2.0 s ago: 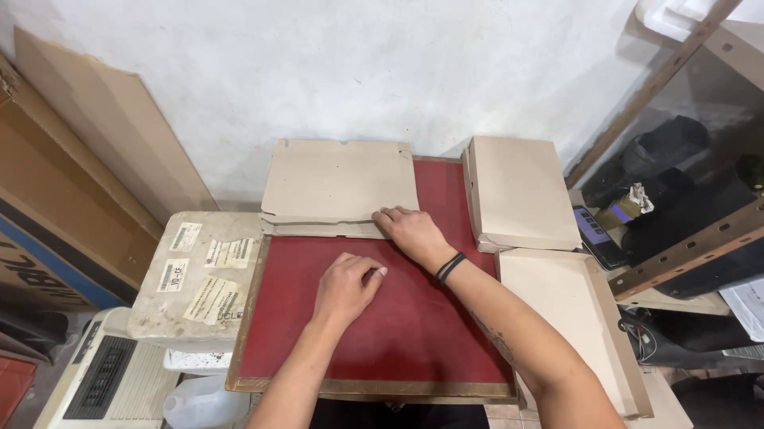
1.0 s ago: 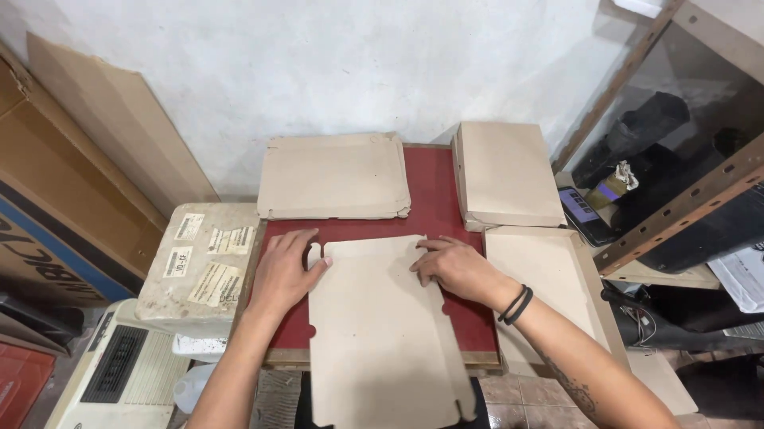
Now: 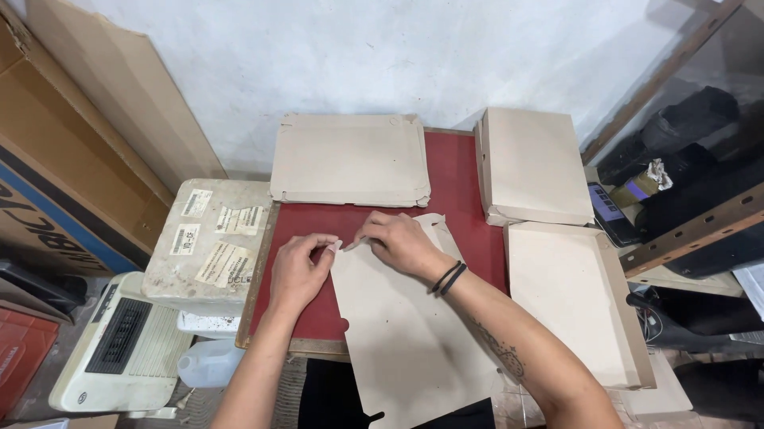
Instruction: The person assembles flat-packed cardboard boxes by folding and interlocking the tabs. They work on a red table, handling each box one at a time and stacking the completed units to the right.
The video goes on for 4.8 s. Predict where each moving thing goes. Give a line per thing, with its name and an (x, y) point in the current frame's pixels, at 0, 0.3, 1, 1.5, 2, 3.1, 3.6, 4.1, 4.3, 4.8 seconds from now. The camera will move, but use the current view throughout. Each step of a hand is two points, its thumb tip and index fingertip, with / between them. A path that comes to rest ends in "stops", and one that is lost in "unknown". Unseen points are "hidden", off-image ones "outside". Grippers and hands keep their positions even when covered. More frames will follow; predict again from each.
cardboard box lid blank: (412, 319) (412, 320) (417, 322) (402, 289) (403, 283) (404, 285) (407, 287) (410, 288) (409, 287) (404, 274)
left hand: (333, 254)/(336, 241) (331, 252)/(348, 243) (345, 251)/(351, 229) (325, 232)/(323, 223) (314, 254)/(319, 232) (316, 256)/(327, 241) (322, 255)/(336, 240) (325, 253)/(341, 239) (323, 253)/(336, 240) (316, 252)/(325, 236)
right hand: (372, 248)/(363, 242) (372, 243)/(366, 245) (371, 243)/(375, 237) (356, 296)/(349, 278) (353, 242)/(341, 230) (354, 243)/(342, 241) (353, 243)/(342, 237) (349, 237)/(346, 236) (348, 238)/(345, 239) (359, 246)/(370, 241)

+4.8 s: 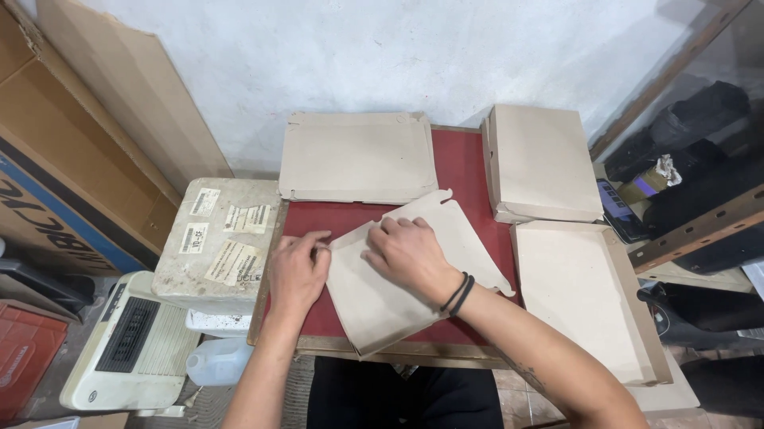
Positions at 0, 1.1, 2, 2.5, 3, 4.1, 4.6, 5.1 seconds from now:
cardboard box lid blank: (412, 272) (409, 321) (413, 323) (418, 323) (425, 306) (418, 296) (421, 297) (405, 297)
left hand: (323, 251)/(332, 235) (352, 257)/(355, 233) (354, 259)/(364, 241) (360, 259)/(371, 240) (341, 242)/(340, 250) (338, 261)/(347, 245) (345, 263)/(350, 237) (335, 263)/(344, 245)
right hand: (366, 244)/(377, 240) (390, 245)/(383, 225) (384, 246)/(378, 245) (384, 248)/(382, 240) (383, 319)/(378, 299) (375, 245)/(362, 246) (372, 246)/(359, 242) (395, 237)/(382, 218)

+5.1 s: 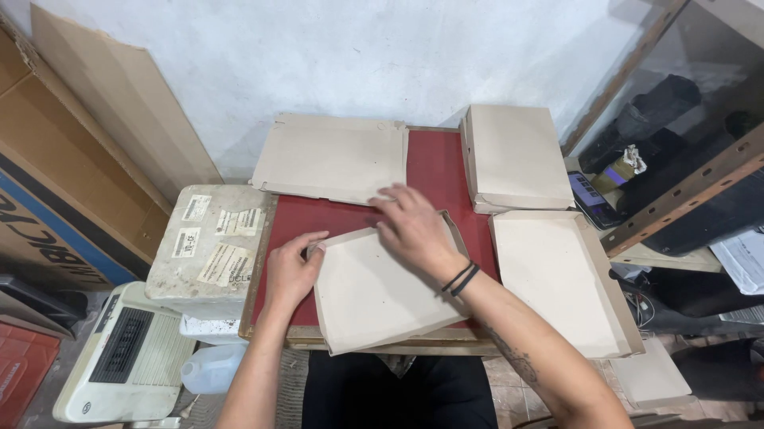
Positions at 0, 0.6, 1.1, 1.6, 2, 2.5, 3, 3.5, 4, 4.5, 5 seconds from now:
cardboard box lid blank: (392, 284) (459, 227) (660, 222) (626, 250) (604, 272) (574, 288) (571, 288) (570, 294) (569, 289) (553, 286) (554, 290)
folded cardboard box base tray: (561, 282) (561, 282) (561, 282) (558, 310) (556, 313) (563, 298) (561, 297) hidden hidden hidden hidden
left hand: (324, 254)/(332, 237) (361, 229)/(349, 207) (547, 371)/(550, 338) (518, 380)/(519, 375) (521, 371)/(518, 361) (518, 357)/(506, 333) (509, 355)/(493, 324) (497, 348)/(508, 311) (503, 350)/(504, 311) (533, 368)/(526, 315) (530, 378)/(525, 317)
right hand: (380, 228)/(367, 210) (555, 215)/(543, 196) (749, 247)/(742, 223) (708, 277)/(686, 257) (626, 297)/(620, 285) (550, 361)/(558, 327) (531, 352)/(544, 321) (527, 361)/(540, 333) (630, 387)/(630, 365) (561, 387)/(566, 364) (573, 390)/(567, 371)

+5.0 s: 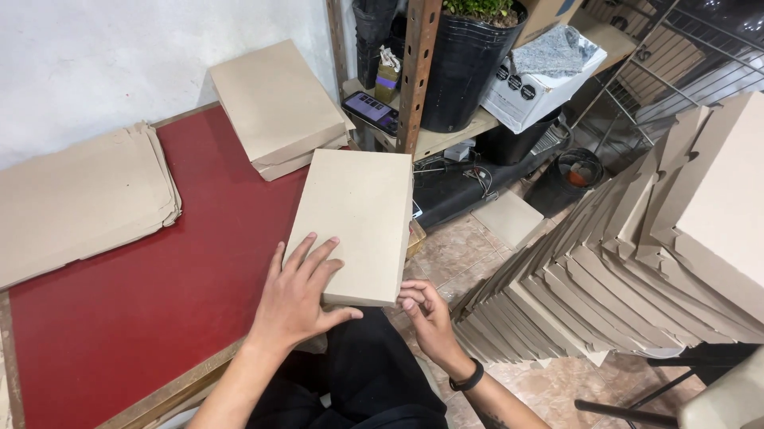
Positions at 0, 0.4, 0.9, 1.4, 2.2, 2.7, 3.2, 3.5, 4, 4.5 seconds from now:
cardboard box lid blank: (353, 222) (327, 245) (267, 263) (252, 272) (252, 271) (290, 266) (329, 256) (338, 253) (311, 236) (286, 178)
left hand: (363, 315)/(338, 262) (304, 295)/(288, 279) (328, 304)/(297, 258) (329, 291)/(323, 253) (333, 307)/(326, 259) (245, 280)/(243, 249) (292, 279)/(281, 255) (286, 268)/(284, 247) (251, 271)/(244, 236) (240, 214)/(236, 215)
right hand: (406, 299)/(403, 283) (414, 226)/(417, 196) (360, 270)/(370, 248) (342, 283)/(358, 272) (350, 286)/(356, 265) (375, 259)/(372, 241) (377, 252)/(372, 231) (390, 240)/(393, 226) (367, 256)/(366, 225) (344, 239)/(353, 190)

